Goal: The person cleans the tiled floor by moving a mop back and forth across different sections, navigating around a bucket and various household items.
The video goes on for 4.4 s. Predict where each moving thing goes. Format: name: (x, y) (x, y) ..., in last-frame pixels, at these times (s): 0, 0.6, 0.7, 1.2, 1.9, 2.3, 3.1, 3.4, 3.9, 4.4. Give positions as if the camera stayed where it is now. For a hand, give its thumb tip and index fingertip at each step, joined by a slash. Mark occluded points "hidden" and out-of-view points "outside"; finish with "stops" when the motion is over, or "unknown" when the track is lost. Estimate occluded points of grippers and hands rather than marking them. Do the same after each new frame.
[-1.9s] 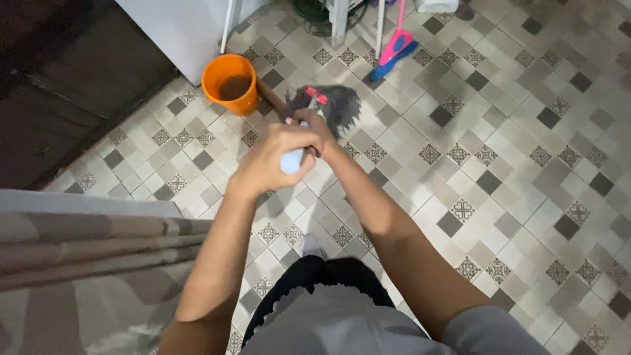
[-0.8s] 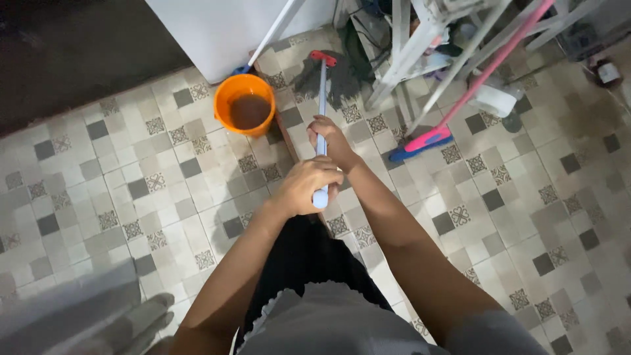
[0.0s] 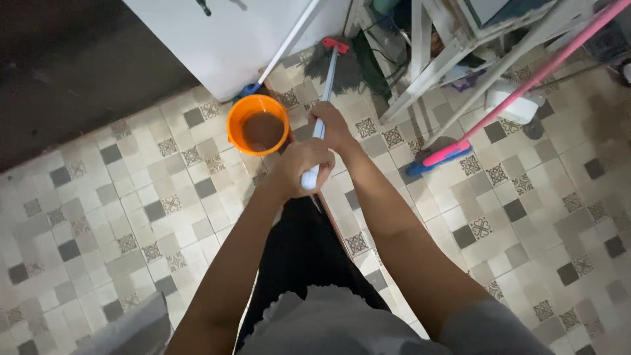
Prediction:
grey string mop with light blue handle: (325, 101) (346, 184) (352, 177) (338, 114) (337, 144) (351, 179) (328, 104) (326, 105) (356, 178) (343, 176)
left hand: (328, 167)/(328, 168) (339, 253)/(345, 254) (350, 257)/(357, 256) (334, 171)/(334, 173) (347, 195)/(350, 196) (382, 242)/(385, 244) (342, 171)/(345, 170) (338, 167)/(338, 168) (422, 257)/(421, 249) (413, 255)/(418, 243)
right hand: (307, 129)/(315, 121) (312, 186)/(316, 174) (319, 178)/(325, 174) (312, 137)/(321, 127) (317, 153)/(324, 145) (319, 173)/(328, 169) (316, 124)/(321, 124) (314, 123)/(320, 124) (352, 173)/(355, 172) (340, 179)/(343, 174)

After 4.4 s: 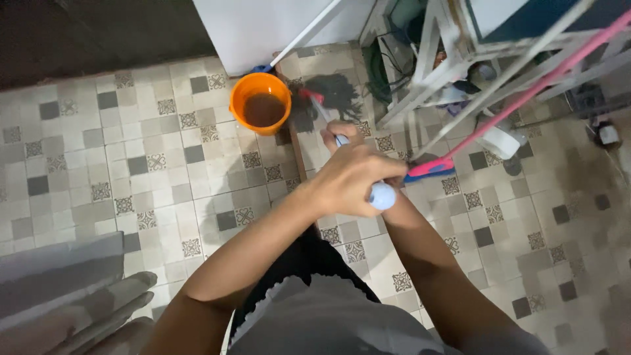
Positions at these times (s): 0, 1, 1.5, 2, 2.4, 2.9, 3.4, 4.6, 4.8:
grey string mop with light blue handle: (333, 126) (322, 121) (333, 138) (303, 97) (289, 82) (314, 125) (319, 121) (288, 98) (290, 110)
left hand: (381, 197)/(387, 186) (364, 192)/(373, 180) (382, 213)/(386, 203) (338, 163)/(334, 158) (309, 143)/(308, 140) (324, 172)/(326, 171) (310, 168)/(319, 166) (264, 65)/(276, 63) (269, 96)/(285, 92)
right hand: (329, 140)/(333, 137) (319, 137)/(325, 128) (325, 152)/(332, 146) (294, 118)/(303, 121) (278, 104)/(287, 109) (294, 131)/(295, 125) (299, 122)/(300, 127) (266, 99)/(266, 94) (270, 113)/(270, 103)

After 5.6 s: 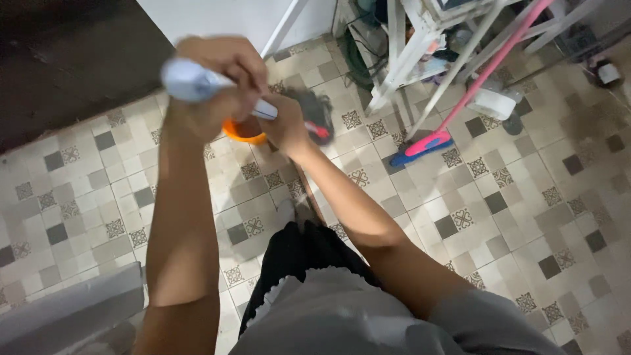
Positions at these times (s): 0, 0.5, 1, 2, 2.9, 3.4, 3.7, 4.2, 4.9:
grey string mop with light blue handle: (270, 111) (321, 117) (318, 121) (332, 198) outside outside outside outside outside
left hand: (247, 97)/(253, 90) (330, 109)/(333, 115) (310, 122)/(322, 115) (323, 253)/(333, 253) outside outside outside outside outside
right hand: (256, 108)/(254, 99) (305, 119)/(308, 107) (299, 117)/(298, 107) (319, 181)/(323, 180) (335, 354)/(338, 347) outside outside outside outside

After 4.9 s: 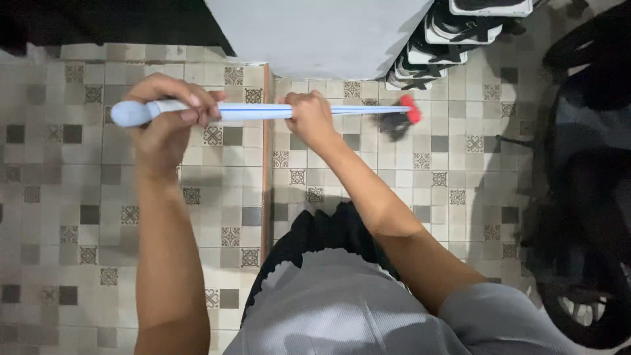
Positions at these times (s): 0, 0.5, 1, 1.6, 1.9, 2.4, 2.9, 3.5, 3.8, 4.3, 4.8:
grey string mop with light blue handle: (286, 111) (333, 86) (295, 24) (346, 30) (295, 17) (328, 2) (397, 54) (350, 17) (364, 14) (420, 77) (306, 84)
left hand: (197, 110)/(196, 102) (308, 78)/(311, 74) outside outside outside outside (372, 28)/(378, 28) outside outside (400, 70)/(404, 72) (327, 38)/(331, 50)
right hand: (280, 100)/(292, 111) (319, 91)/(322, 92) (287, 62)/(278, 54) (330, 60)/(325, 54) (283, 56)/(276, 47) (318, 42)/(316, 34) (376, 74)/(376, 71) (311, 43)/(305, 36) (346, 44)/(339, 34) (391, 94)/(397, 101) (273, 105)/(269, 98)

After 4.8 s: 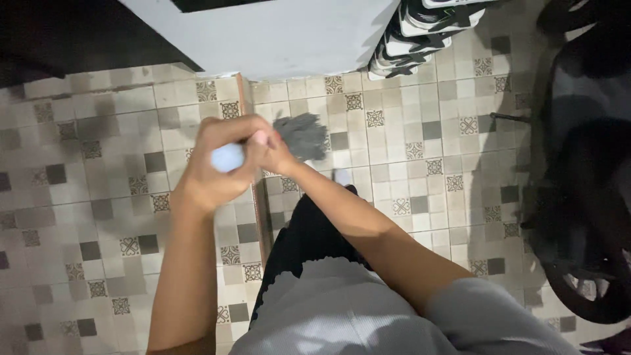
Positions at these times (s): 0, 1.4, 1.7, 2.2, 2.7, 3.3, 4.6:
grey string mop with light blue handle: (264, 146) (309, 167) (326, 166) (417, 168) (352, 207) (285, 290) (285, 303)
left hand: (263, 140)/(271, 146) (335, 173)/(332, 176) (395, 180)/(394, 179) (431, 185)/(436, 184) (334, 242)/(341, 240) (316, 343)/(323, 341) outside/(317, 353)
right hand: (240, 155)/(235, 146) (286, 175)/(279, 162) (321, 178)/(308, 162) (389, 172)/(387, 163) (335, 199)/(333, 194) (287, 262)/(275, 249) (272, 277)/(259, 262)

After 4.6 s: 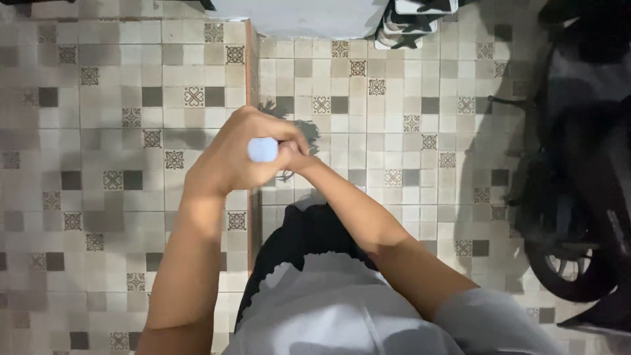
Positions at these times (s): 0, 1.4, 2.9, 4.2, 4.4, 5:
grey string mop with light blue handle: (272, 147) (283, 190) (311, 277) (329, 286) (380, 270) (345, 298)
left hand: (286, 150)/(301, 151) (308, 210)/(309, 209) (334, 325)/(338, 322) (373, 338)/(377, 338) (381, 311)/(394, 311) outside
right hand: (261, 149)/(250, 134) (269, 194)/(263, 188) (302, 266)/(288, 252) (310, 263)/(306, 252) (356, 257)/(357, 242) (325, 271)/(323, 265)

